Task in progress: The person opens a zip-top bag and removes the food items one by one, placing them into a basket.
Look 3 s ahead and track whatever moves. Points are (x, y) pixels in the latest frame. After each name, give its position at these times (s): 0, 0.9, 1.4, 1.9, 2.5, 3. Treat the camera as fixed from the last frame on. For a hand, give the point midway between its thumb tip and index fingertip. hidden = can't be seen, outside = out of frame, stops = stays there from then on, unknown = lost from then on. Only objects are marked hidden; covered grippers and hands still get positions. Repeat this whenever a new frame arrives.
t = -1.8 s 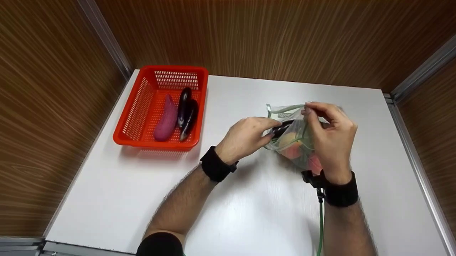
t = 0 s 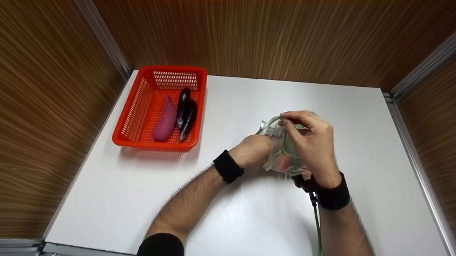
yellow-pink peach: (281, 162) (280, 165) (279, 161) (276, 144) (270, 135) (251, 121)
left hand: (276, 151) (285, 154) (285, 148) (283, 143) (275, 134) (257, 119)
right hand: (287, 117) (298, 113) (301, 114) (305, 110) stops

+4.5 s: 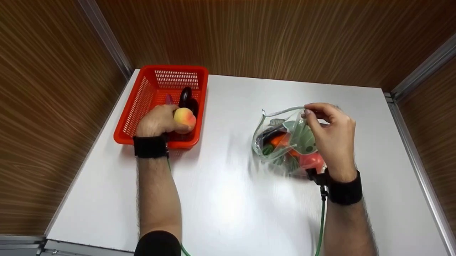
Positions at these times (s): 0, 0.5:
yellow-pink peach: (184, 120) (180, 133)

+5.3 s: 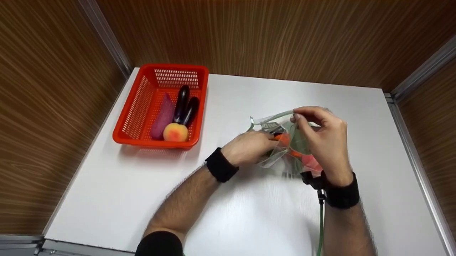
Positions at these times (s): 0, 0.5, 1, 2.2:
orange carrot with green top: (283, 139) (282, 135) (279, 131) (250, 115)
left hand: (280, 151) (275, 144) (270, 133) (240, 112)

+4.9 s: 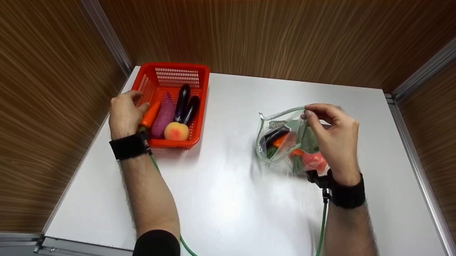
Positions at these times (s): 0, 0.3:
left hand: (151, 97) (167, 89)

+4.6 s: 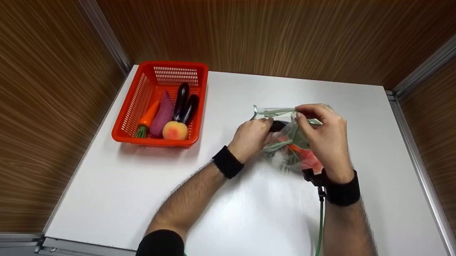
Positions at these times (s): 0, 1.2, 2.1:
clear zip-top bag with green trim: (287, 139) (296, 137) (297, 137)
dark purple eggplant: (276, 127) (284, 124) (274, 113)
left hand: (275, 127) (275, 122) (258, 109)
right hand: (301, 111) (317, 106) (326, 103)

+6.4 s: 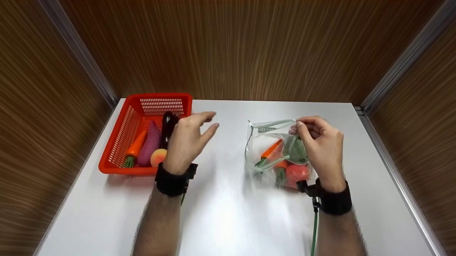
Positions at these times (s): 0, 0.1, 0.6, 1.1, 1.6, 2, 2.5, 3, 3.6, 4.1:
clear zip-top bag with green trim: (279, 154) (279, 155) (275, 153) (272, 153) (269, 155) (268, 158) (267, 159) (272, 155) (275, 154) (277, 153)
orange carrot with green top: (271, 150) (271, 150) (271, 150) (271, 150) (271, 150) (261, 157) (262, 153) (263, 148) (257, 146) (250, 140)
left hand: (221, 118) (227, 121) (260, 142) (268, 147) (269, 153) (263, 156) (253, 159) (258, 152) (249, 143) (236, 138)
right hand: (300, 121) (299, 121) (293, 122) (282, 126) (279, 129) (274, 132) (271, 136) (282, 129) (295, 123) (300, 121)

